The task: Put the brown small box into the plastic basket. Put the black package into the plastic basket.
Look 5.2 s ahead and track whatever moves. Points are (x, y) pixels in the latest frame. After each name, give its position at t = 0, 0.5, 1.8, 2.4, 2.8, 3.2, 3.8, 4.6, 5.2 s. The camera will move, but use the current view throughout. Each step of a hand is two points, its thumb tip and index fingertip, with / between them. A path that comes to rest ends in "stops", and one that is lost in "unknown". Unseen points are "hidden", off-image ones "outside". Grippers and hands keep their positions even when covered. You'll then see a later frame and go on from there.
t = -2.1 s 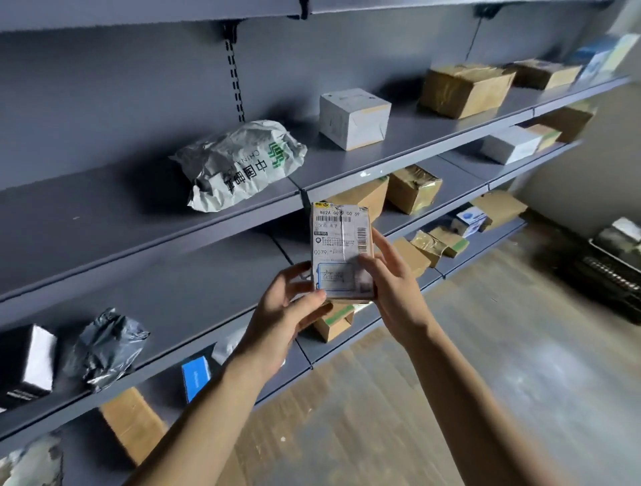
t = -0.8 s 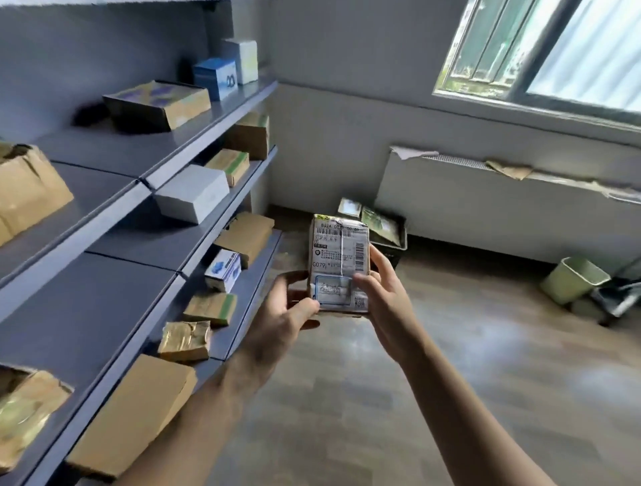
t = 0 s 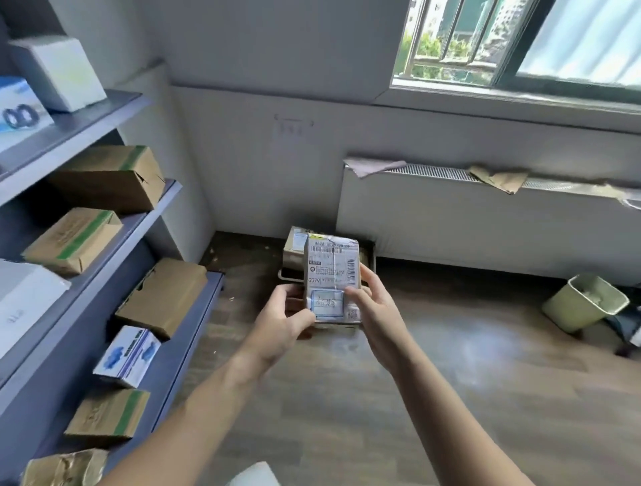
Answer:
small brown box with shipping label: (333, 280) (344, 206) (356, 276) (358, 254) (361, 255) (363, 254) (363, 254) hidden hidden
left hand: (317, 313)/(313, 291) (335, 206)/(329, 199) (356, 262)/(354, 263) (357, 249)/(354, 248) (358, 251)/(354, 248) (344, 229)/(341, 225) (305, 229)/(294, 223) unknown
right hand: (343, 291)/(346, 261) (348, 199)/(348, 193) (360, 266)/(355, 264) (358, 256)/(363, 255) (363, 253)/(363, 253) (347, 224)/(343, 222) (305, 216)/(293, 218) unknown

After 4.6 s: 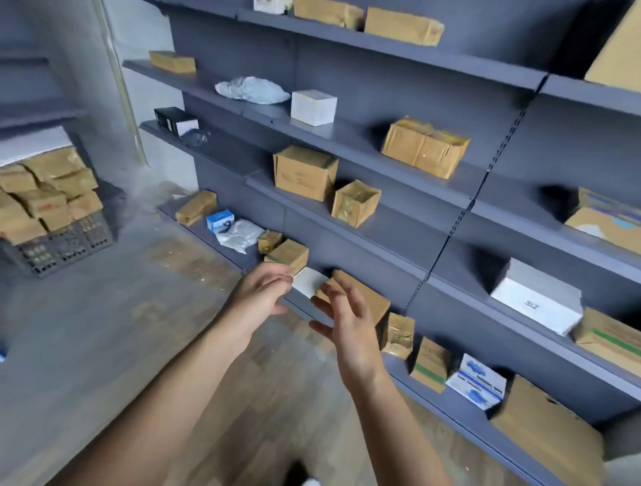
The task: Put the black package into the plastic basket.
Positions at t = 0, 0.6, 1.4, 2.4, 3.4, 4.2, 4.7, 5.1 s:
black plastic mailer package: (197, 137) (197, 137) (197, 137) (197, 137) (187, 133) (173, 105) (162, 90) (169, 96)
left hand: (285, 283)/(296, 272) (220, 134)/(224, 128) (134, 97)/(134, 91) (167, 114)/(169, 113) (177, 126)/(176, 124) (156, 92)/(164, 88) (156, 76)/(157, 76) (154, 77)/(154, 75)
right hand: (332, 285)/(329, 267) (250, 137)/(249, 130) (167, 97)/(167, 94) (182, 115)/(187, 118) (179, 122)/(185, 126) (166, 93)/(176, 101) (152, 81)/(149, 75) (170, 88)/(175, 87)

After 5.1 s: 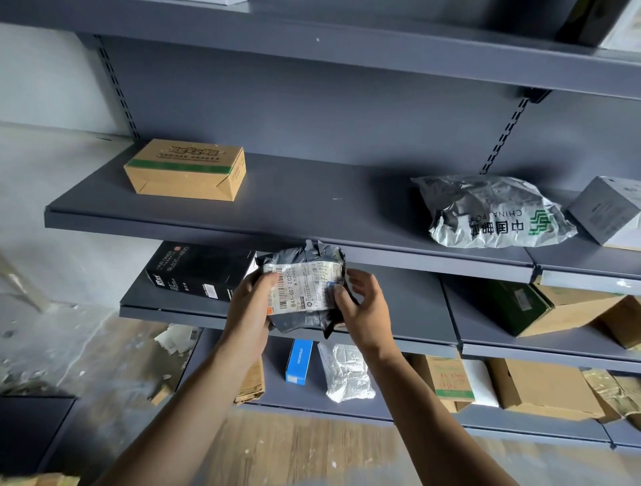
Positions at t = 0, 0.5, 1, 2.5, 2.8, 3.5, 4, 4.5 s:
black plastic mailer package: (302, 288) (309, 297) (317, 295) (312, 299) (349, 311) outside outside outside
left hand: (275, 273)/(279, 272) (276, 272)/(288, 278) (284, 263)/(298, 269) (304, 288)/(287, 285) (345, 297)/(346, 297) outside outside outside
right hand: (335, 285)/(342, 275) (336, 292)/(326, 291) (344, 288)/(339, 285) (329, 292)/(332, 276) (370, 305)/(379, 285) outside outside outside

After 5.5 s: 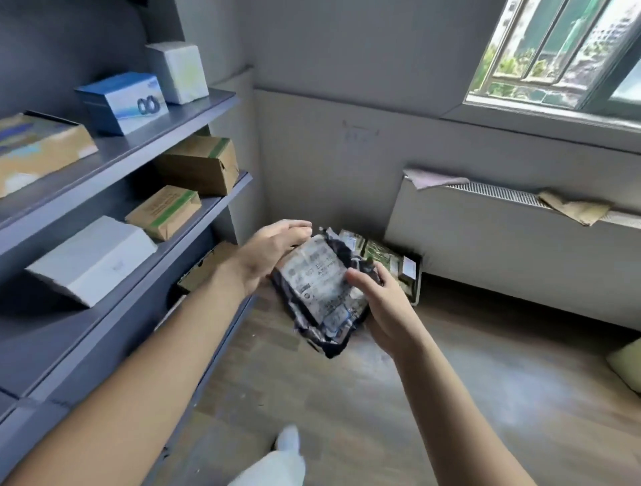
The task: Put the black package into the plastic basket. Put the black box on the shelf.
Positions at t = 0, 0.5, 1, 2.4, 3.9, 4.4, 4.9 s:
black plastic mailer package: (322, 291) (370, 197) (374, 192) (393, 254) hidden hidden hidden
left hand: (316, 233)/(317, 227) (361, 184)/(352, 186) (369, 189)/(365, 184) (388, 254)/(384, 247) (308, 240)/(300, 221) outside unknown
right hand: (344, 274)/(343, 266) (384, 190)/(383, 196) (384, 184)/(390, 195) (398, 260)/(398, 262) (309, 182)/(297, 191) outside unknown

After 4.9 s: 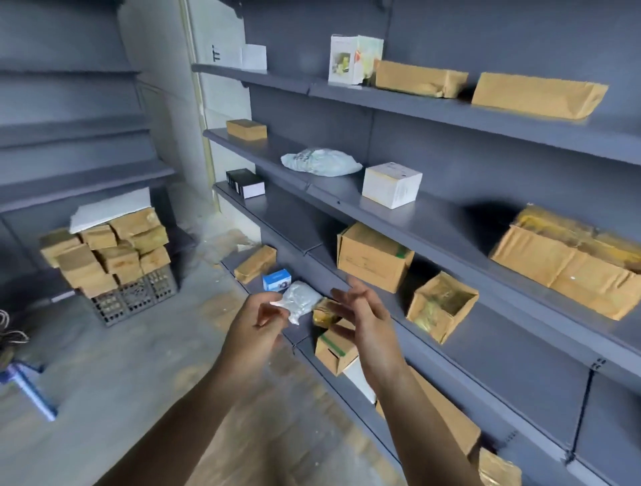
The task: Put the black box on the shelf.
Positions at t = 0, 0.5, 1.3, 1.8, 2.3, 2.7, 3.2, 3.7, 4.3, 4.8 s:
black hair dryer box: (245, 182) (245, 182) (245, 182) (245, 182) (240, 180) (244, 188) (239, 190) (222, 185) (205, 173) (198, 154)
left hand: (281, 315)/(285, 299) (194, 215)/(196, 213) (194, 171)/(197, 169) (221, 173)/(225, 169) (248, 184)/(253, 177) (231, 192)/(243, 186) (223, 181)/(224, 183) (207, 175)/(209, 177) (180, 164)/(190, 162) (178, 140)/(188, 142)
right hand: (350, 288)/(342, 277) (231, 197)/(224, 197) (218, 162)/(220, 163) (236, 173)/(239, 172) (230, 180)/(232, 178) (231, 189)/(236, 188) (234, 186)/(241, 191) (211, 180)/(219, 186) (187, 160)/(210, 169) (182, 146)/(194, 146)

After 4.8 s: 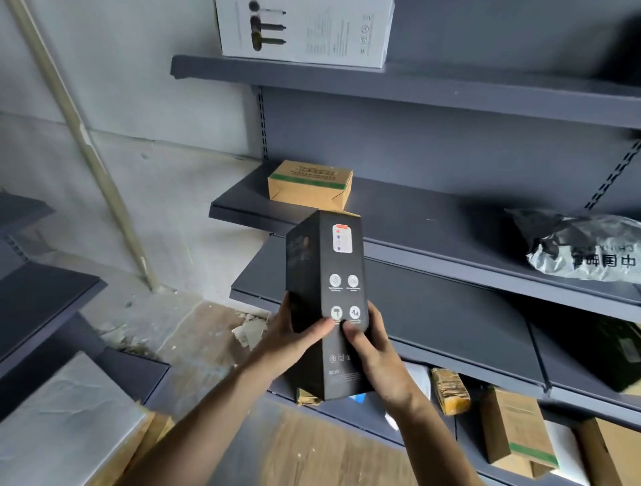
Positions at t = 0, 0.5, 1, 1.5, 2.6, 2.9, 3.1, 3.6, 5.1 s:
black hair dryer box: (329, 304) (305, 278) (319, 281) (316, 275) (322, 293) (333, 312) (328, 317) (307, 326) (306, 269)
left hand: (336, 319)/(318, 294) (282, 282)/(307, 288) (274, 285)/(288, 284) (277, 277)/(295, 286) (300, 328)/(298, 299) (296, 358)/(301, 305) (302, 353)/(300, 311) (300, 342)/(289, 326) (300, 281)/(307, 280)
right hand: (340, 324)/(345, 301) (340, 310)/(321, 306) (347, 309)/(340, 290) (365, 293)/(354, 279) (373, 309)/(365, 301) (344, 358)/(351, 318) (343, 373)/(355, 320) (359, 361)/(364, 336) (350, 292)/(359, 292)

